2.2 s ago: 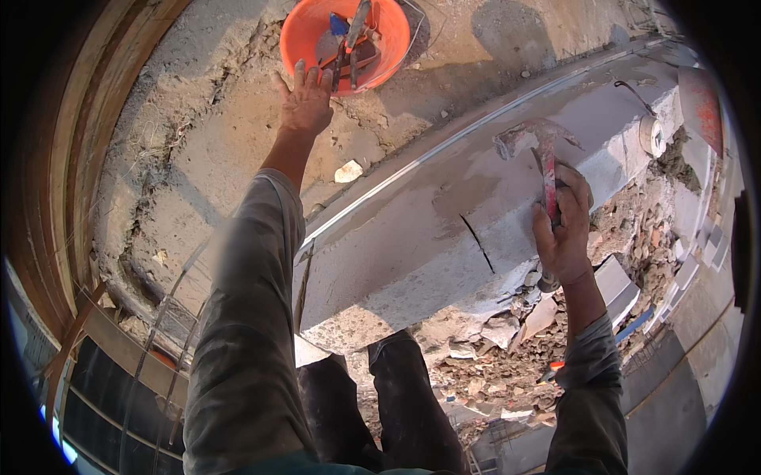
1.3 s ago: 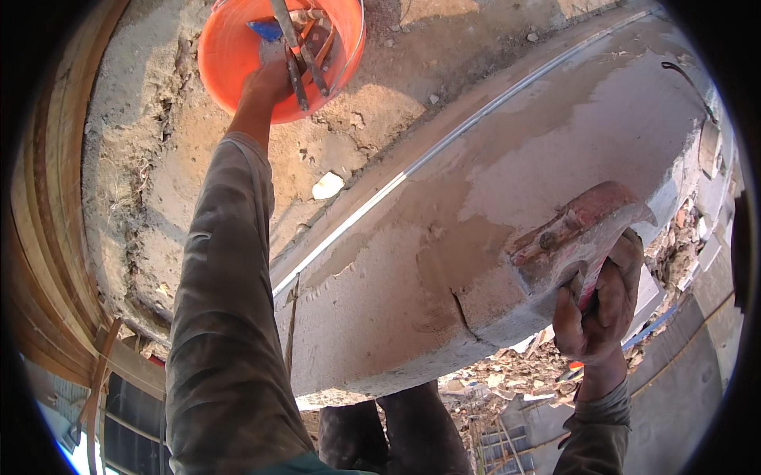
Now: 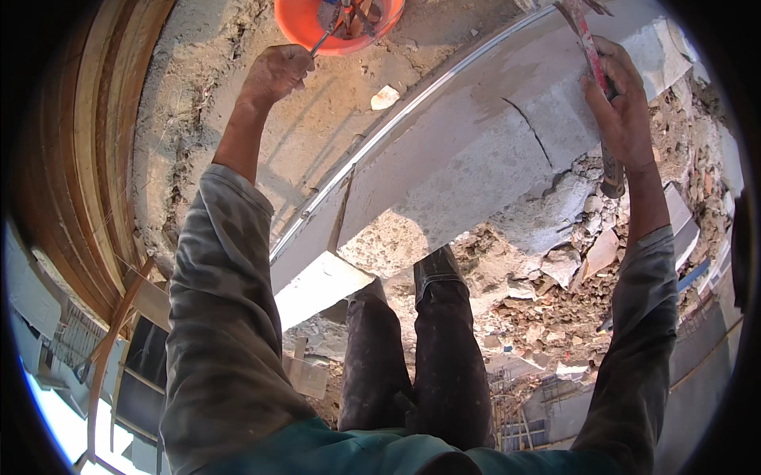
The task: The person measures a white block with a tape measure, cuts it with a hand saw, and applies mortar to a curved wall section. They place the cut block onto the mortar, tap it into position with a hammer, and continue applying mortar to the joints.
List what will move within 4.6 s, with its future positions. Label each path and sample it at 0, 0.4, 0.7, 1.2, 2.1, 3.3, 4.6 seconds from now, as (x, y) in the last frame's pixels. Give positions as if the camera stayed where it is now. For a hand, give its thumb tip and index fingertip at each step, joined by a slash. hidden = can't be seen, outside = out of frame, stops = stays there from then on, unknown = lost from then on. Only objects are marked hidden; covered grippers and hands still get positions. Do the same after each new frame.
red claw hammer: (593, 62) (460, 339) (434, 363) (507, 207) (444, 307) (441, 304) (447, 315)
long steel nail: (321, 42) (400, 340) (326, 337) (310, 274) (365, 230) (377, 242) (377, 242)
long steel nail: hidden (401, 353) (370, 369) (419, 243) stops
left hand: (310, 62)/(308, 72) (382, 339)/(393, 335) (333, 333)/(337, 329) (333, 250)/(334, 249) (366, 208)/(373, 200) (406, 251)/(330, 223) (402, 247)/(330, 221)
right hand: (590, 84)/(586, 65) (432, 344)/(428, 327) (404, 356)/(408, 347) (483, 205)/(491, 187) (432, 316)/(449, 295) (431, 319)/(453, 281) (421, 328)/(446, 292)

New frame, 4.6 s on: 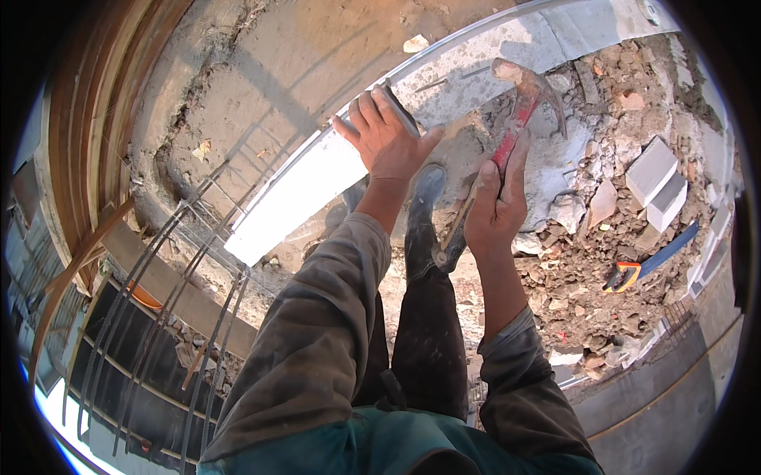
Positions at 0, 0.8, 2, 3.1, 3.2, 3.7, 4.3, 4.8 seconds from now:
red claw hammer: (503, 152) (500, 152) (434, 147) (486, 260) (473, 260) (487, 212) (480, 179) (478, 174)
long steel nail: (476, 71) (476, 71) (476, 71) (465, 68) (440, 97) (452, 103) stops
left hand: (435, 132)/(372, 91) (433, 132)/(371, 90) (435, 131)/(372, 89) (442, 67)/(438, 56) (427, 86)/(426, 77) (433, 92)/(437, 83) stops
right hand: (476, 168)/(499, 131) (471, 169)/(494, 131) (435, 171)/(448, 132) (478, 267)/(493, 249) (465, 267)/(481, 247) (471, 233)/(499, 200) (473, 193)/(495, 161) (472, 190)/(492, 161)

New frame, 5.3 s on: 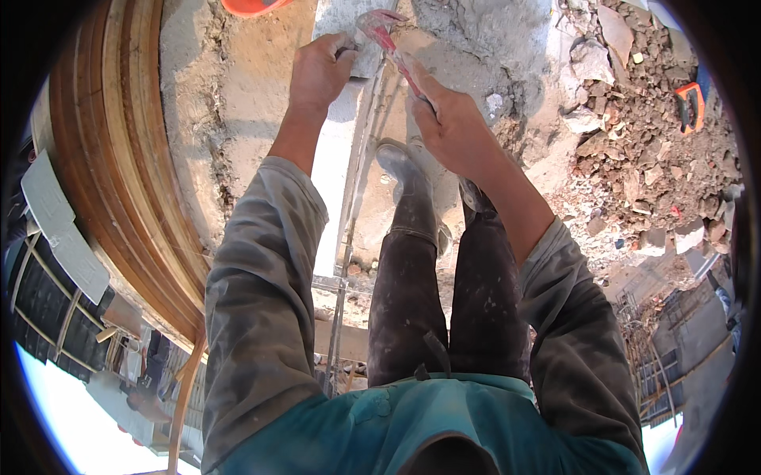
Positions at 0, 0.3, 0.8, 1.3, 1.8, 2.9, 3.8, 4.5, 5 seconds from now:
red claw hammer: (411, 81) (412, 75) (405, 85) (398, 98) (397, 99) outside hidden outside outside
mortar-covered bucket: hidden hidden hidden hidden hidden (341, 251) (427, 225) (413, 233) (418, 198)
wooden-handled trowel: hidden hidden hidden hidden hidden hidden (439, 206) (465, 179) (470, 82)
left hand: (351, 51)/(350, 40) (350, 56)/(346, 44) (372, 103)/(302, 79) (375, 99)/(306, 79) (380, 99)/(314, 76) (374, 174)/(316, 158) (460, 230)/(466, 222) (461, 246)/(449, 242) (464, 229)/(447, 224)
right hand: (417, 97)/(419, 54) (416, 100)/(418, 62) (414, 104)/(417, 69) (408, 112)/(408, 73) (411, 124)/(408, 83) outside (429, 214)/(415, 212) (450, 206)/(439, 198) (354, 17)/(336, 40)

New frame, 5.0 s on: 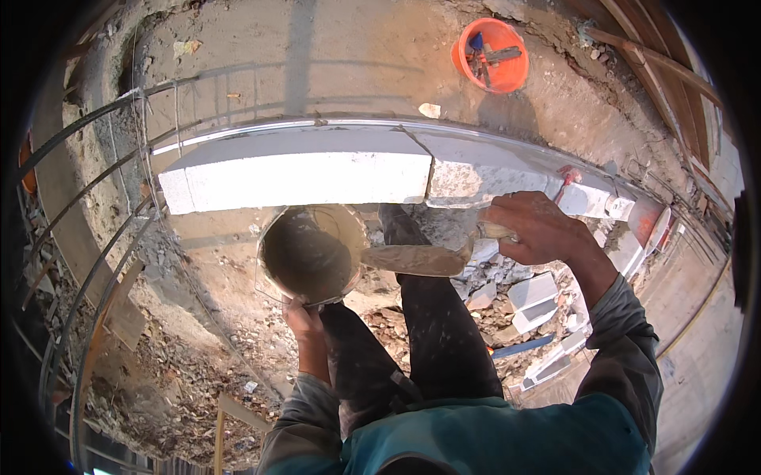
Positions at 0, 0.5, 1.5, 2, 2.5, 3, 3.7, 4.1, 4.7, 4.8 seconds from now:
mortar-covered bucket: (312, 253) (327, 245) (327, 263) (318, 263) (324, 239) (317, 251) (189, 438) (166, 342) (218, 204) (210, 205)
wooden-handled trowel: (430, 258) (429, 138) (460, 144) (425, 134) (457, 180) (388, 281) (318, 252) (267, 195) (488, 154) (479, 139)
left hand: (303, 297)/(291, 278) (316, 268)/(305, 255) (306, 271)/(308, 268) (309, 277)/(305, 277) (319, 260)/(322, 260) (316, 292)/(319, 285) (330, 400)/(339, 386) (233, 349)/(237, 323) (122, 324)/(132, 291) (115, 325)/(122, 296)
right hand: (507, 242)/(485, 216) (476, 124)/(458, 108) (493, 124)/(477, 111) (466, 119)/(449, 107) (519, 149)/(509, 139) (436, 264)/(427, 246) (328, 293)/(327, 274) (318, 266)/(305, 237) (540, 177)/(525, 158) (541, 153)/(523, 135)

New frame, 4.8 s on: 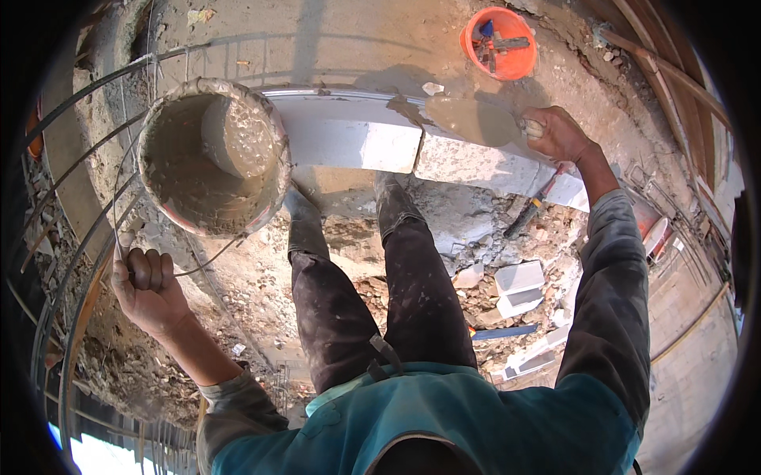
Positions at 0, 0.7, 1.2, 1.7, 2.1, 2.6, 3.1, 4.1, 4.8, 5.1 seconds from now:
mortar-covered bucket: (215, 158) (209, 173) (190, 182) (196, 185) (205, 177) (205, 177) (221, 176) (216, 209) (212, 201) (210, 194)
wooden-handled trowel: (478, 121) (447, 100) (432, 100) (431, 117) (461, 140) (449, 109) (391, 100) (387, 102) (411, 105) (425, 97)
left hand: (116, 260)/(127, 234) (127, 242)/(128, 231) (126, 237)/(127, 234) (139, 233)/(137, 226) (145, 226)/(145, 216) (146, 217)/(145, 210) (147, 214)/(150, 208) (163, 265)/(152, 270) (149, 264)/(156, 261) (165, 250)/(159, 264)
right hand: (533, 140)/(518, 121) (485, 108)/(477, 97) (468, 100)/(459, 91) (475, 104)/(462, 92) (501, 129)/(488, 118) (492, 111)/(478, 97) (436, 93)/(423, 84) (431, 92)/(431, 92) (449, 94)/(442, 92) (465, 92)/(453, 86)

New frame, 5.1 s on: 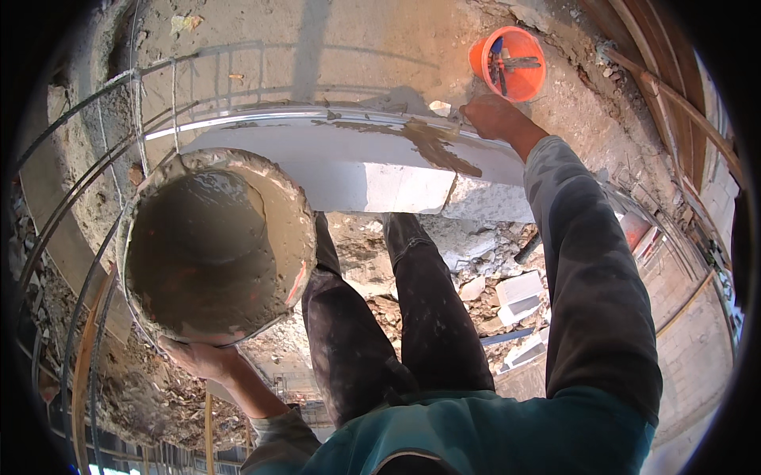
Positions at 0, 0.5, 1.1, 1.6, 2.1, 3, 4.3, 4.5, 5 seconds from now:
mortar-covered bucket: (216, 246) (213, 241) (206, 250) (183, 279) (199, 258) (231, 235) (216, 281) (220, 281) (224, 284)
wooden-handled trowel: (440, 122) (474, 157) (453, 123) (437, 122) (467, 157) (286, 216) (334, 112) (322, 121) (357, 109)
left hand: (179, 319)/(172, 330) (175, 317)/(172, 331) (169, 326)/(158, 336) (169, 341)/(152, 349) (182, 323)/(156, 335) (179, 325)/(208, 316) (166, 358)/(164, 346) (169, 353)/(164, 344) (178, 350)/(164, 347)
right hand: (483, 120)/(469, 111) (530, 159)/(511, 141) (495, 122)/(485, 116) (474, 106)/(456, 99) (517, 150)/(496, 134) (361, 198)/(331, 178) (381, 99)/(368, 92) (375, 110)/(361, 103) (401, 101)/(390, 93)

